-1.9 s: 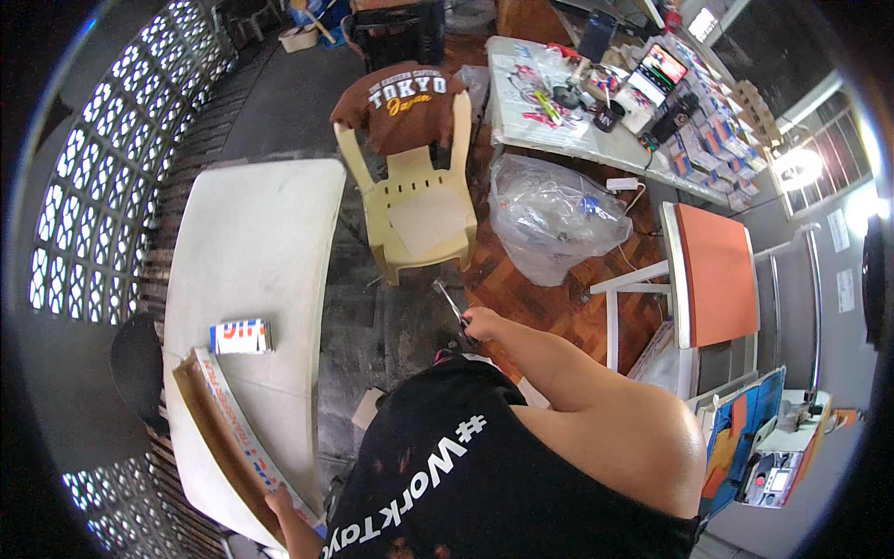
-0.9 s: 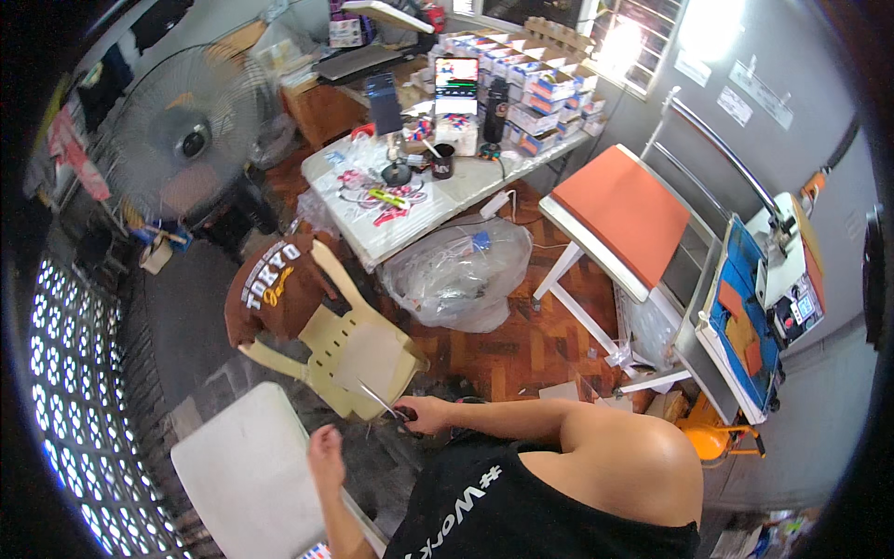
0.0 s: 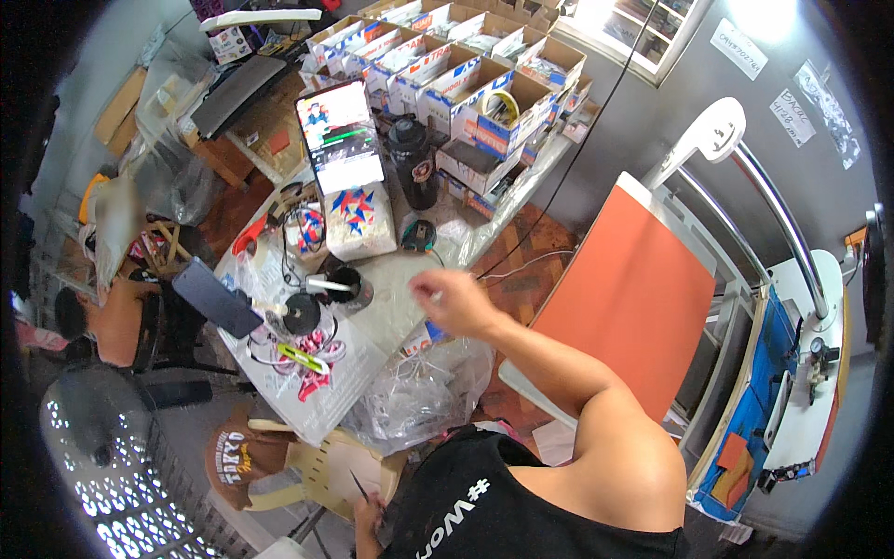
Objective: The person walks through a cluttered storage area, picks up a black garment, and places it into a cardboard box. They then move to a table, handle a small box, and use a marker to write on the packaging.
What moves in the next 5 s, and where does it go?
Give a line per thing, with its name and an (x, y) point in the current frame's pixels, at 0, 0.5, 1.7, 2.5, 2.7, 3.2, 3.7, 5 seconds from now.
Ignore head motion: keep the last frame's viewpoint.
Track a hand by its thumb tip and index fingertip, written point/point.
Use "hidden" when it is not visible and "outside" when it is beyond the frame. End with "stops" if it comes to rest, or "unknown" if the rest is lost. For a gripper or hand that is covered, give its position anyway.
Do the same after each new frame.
black-handled scissors: (366, 498) (365, 490) (373, 506) (380, 507) (379, 501) (380, 510) (382, 510) hidden
left hand: (375, 493)/(379, 497) (371, 485)/(375, 484) (385, 506)/(386, 500) (391, 509)/(395, 507) (394, 504)/(395, 501) (397, 510)/(397, 507) (397, 510)/(400, 508) (277, 305)/(258, 308)
right hand: (421, 296)/(418, 288) (529, 94)/(525, 92) (520, 109)/(524, 105) (530, 83)/(535, 77) (537, 77)/(542, 72) (537, 77)/(540, 72) (537, 70)/(537, 67) (417, 340)/(415, 336)

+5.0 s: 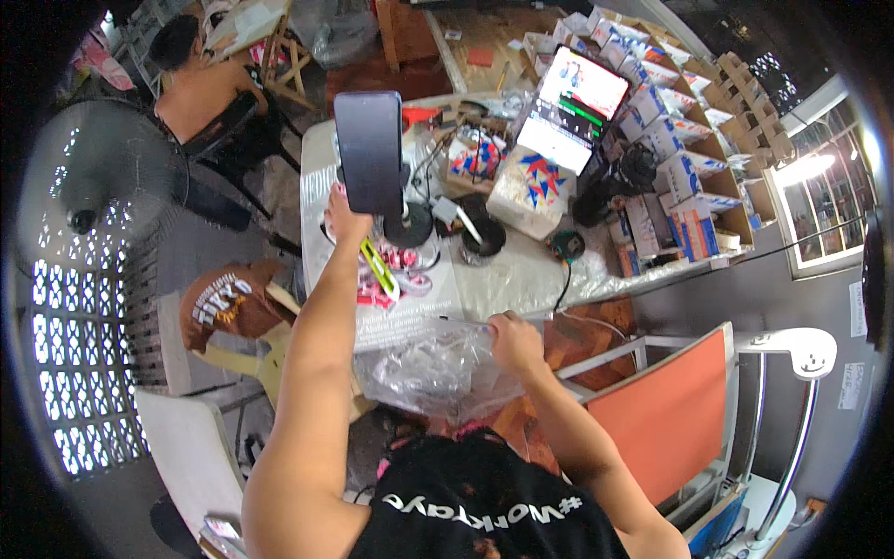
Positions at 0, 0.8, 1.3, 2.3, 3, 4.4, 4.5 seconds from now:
small clear plastic bag: hidden (330, 288) (307, 429) (316, 417) (354, 451) (386, 434) (386, 432)
ballpoint pen: (482, 323) (444, 303) stops
left hand: (362, 199)/(337, 187) (326, 321)/(312, 297) (341, 461)/(341, 431) (348, 414)/(361, 412) (349, 445)/(346, 438) (379, 425)/(376, 422) (378, 422)/(376, 418)
right hand: (491, 329)/(490, 324) (341, 343)/(346, 320) (344, 446)/(332, 428) (315, 417)/(312, 413) (370, 474)/(360, 452) (395, 458)/(388, 438) (396, 458)/(389, 437)

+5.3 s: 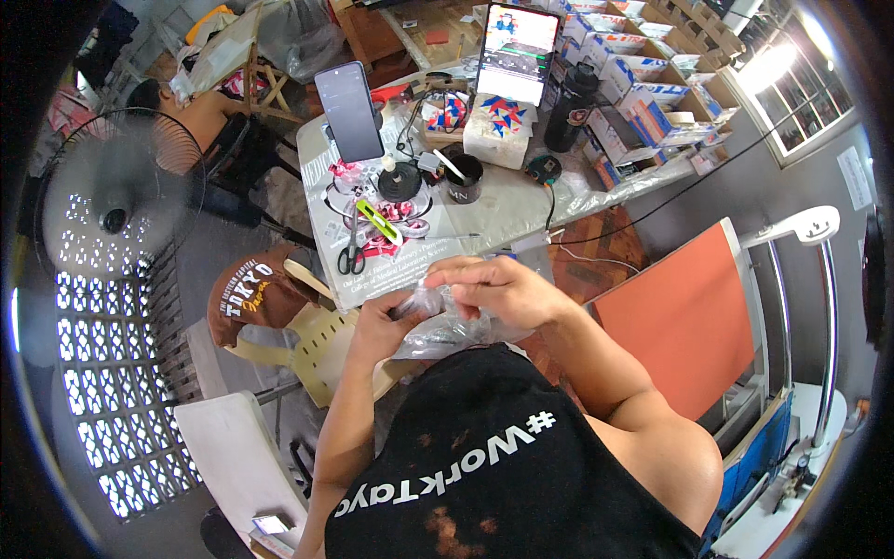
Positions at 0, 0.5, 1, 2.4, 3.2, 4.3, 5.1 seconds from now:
small clear plastic bag: (430, 300) (464, 273) (464, 260) hidden hidden hidden hidden
ballpoint pen: (454, 236) (454, 236) (454, 236) hidden (416, 417) (349, 520) (376, 439)
left hand: (426, 313)/(423, 306) (451, 299)/(446, 284) (456, 288)/(458, 290) (426, 403)/(393, 381) (435, 516)/(436, 513) outside (328, 531)/(311, 524)
right hand: (458, 288)/(432, 281) (490, 238)/(481, 226) (475, 205)/(473, 208) (448, 237)/(446, 228) (401, 403)/(395, 402) (347, 515)/(349, 512) (373, 443)/(378, 434)

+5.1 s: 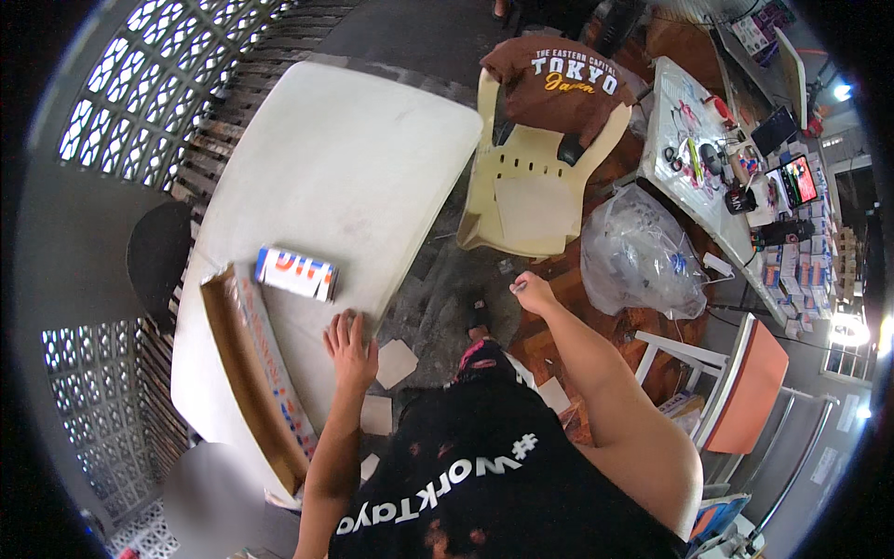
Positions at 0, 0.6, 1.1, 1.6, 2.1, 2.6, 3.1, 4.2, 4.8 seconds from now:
cream plastic armchair: (528, 182) (529, 176) (516, 231) (514, 242) (515, 217) (528, 193) (507, 245) (459, 420) (411, 372)
brown Tokyo T-shirt: (562, 84) (571, 110) (555, 135) (556, 150) (561, 156) (593, 184) (581, 246) (620, 384) hidden
flat beige cardboard sheet: (532, 208) (534, 204) (522, 261) (514, 270) (504, 253) (516, 251) (494, 278) (465, 361) hidden
ballpoint pen: (520, 286) hidden hidden hidden (586, 120) (647, 180) (650, 279) hidden hidden
left hand: (371, 343)/(360, 317) (374, 340)/(356, 313) (374, 338)/(360, 306) (375, 336)/(359, 304) (371, 341)/(358, 310) (371, 341)/(357, 311) (475, 290)/(449, 263) (385, 429)/(380, 410) (295, 372)/(280, 358)
right hand: (511, 287)/(519, 284) (545, 236)/(534, 245) (535, 288)/(528, 296) (532, 299)/(536, 313) (566, 122)/(593, 109) (619, 172)/(648, 166) (618, 260)/(657, 248) (657, 358)/(670, 372) (619, 355)/(638, 355)

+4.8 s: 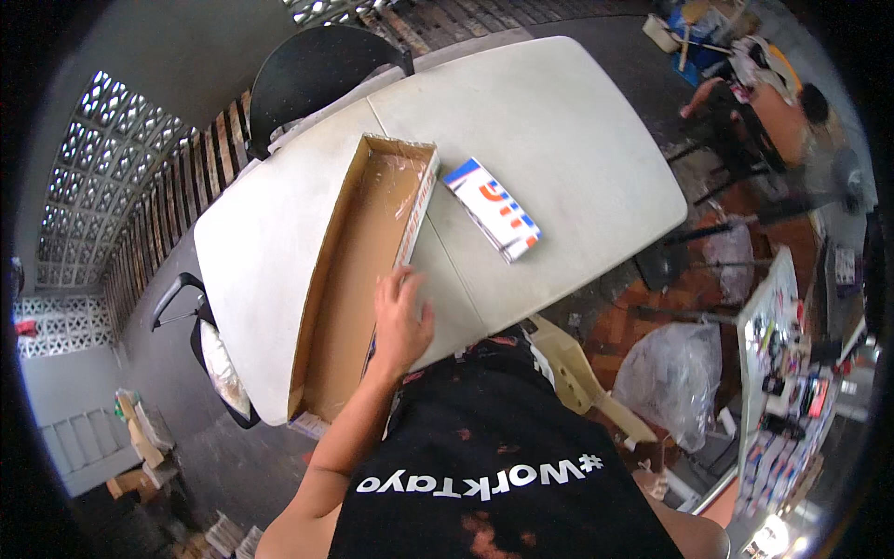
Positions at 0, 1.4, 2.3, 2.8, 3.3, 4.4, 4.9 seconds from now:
long open cardboard box: (360, 279) (346, 263) (374, 281) (341, 249) (420, 201) (391, 235) (396, 262)
stack of printed cardboard pieces: (492, 210) (491, 197) (574, 154) (575, 155) (569, 163) (573, 158) (568, 168)
ballpoint pen: hidden (522, 213) (599, 176) (600, 177) (604, 176) (609, 178) (527, 250)
left hand: (425, 302)/(422, 278) (396, 262)/(386, 245) (342, 323)/(348, 313) (371, 304)/(356, 293) (406, 260)/(401, 256) (358, 314)/(345, 313) (338, 313)/(339, 327)
right hand: (639, 445)/(648, 453) (505, 230)/(520, 202) (577, 183)/(598, 168) (577, 182)/(598, 168) (582, 179)/(601, 166) (591, 171)/(611, 159) (526, 247)/(507, 230)

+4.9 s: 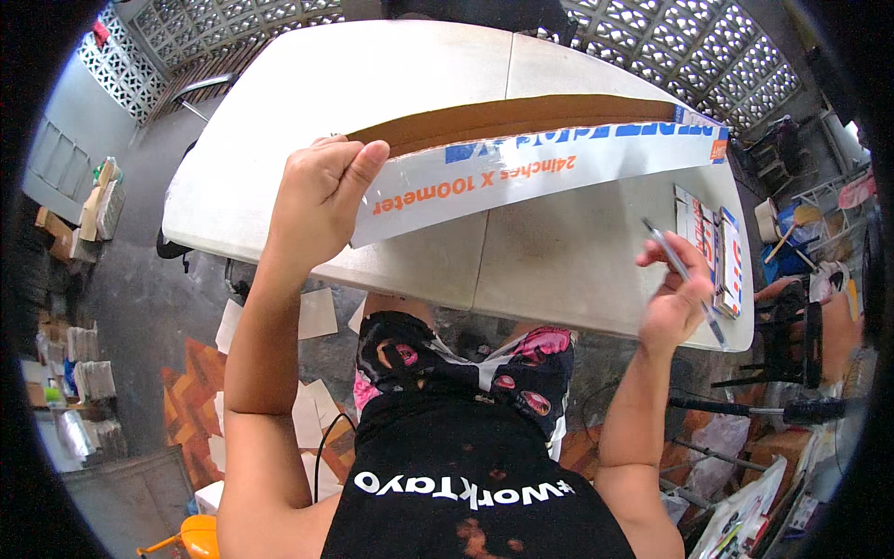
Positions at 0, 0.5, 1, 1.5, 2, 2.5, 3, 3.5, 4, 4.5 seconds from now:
long open cardboard box: (524, 157) (513, 158) (516, 145) (577, 149) (700, 131) (863, 305) hidden hidden hidden hidden
ballpoint pen: (683, 279) (500, 286) (623, 302) (585, 314) (657, 367) (739, 465) (750, 501) (728, 503) (732, 500) (724, 492)
left hand: (387, 148)/(360, 183) (351, 126)/(380, 121) (359, 167)/(371, 163) (338, 199)/(350, 194) (585, 137)/(592, 143) (760, 494)/(759, 493) (746, 511)/(744, 506) (723, 511)/(722, 506) (728, 508)/(728, 501) (721, 500)/(720, 491)
right hand: (693, 270)/(669, 241) (445, 252)/(461, 235) (601, 276)/(607, 262) (573, 297)/(586, 271) (660, 341)/(653, 344) (714, 449)/(706, 449) outside unknown

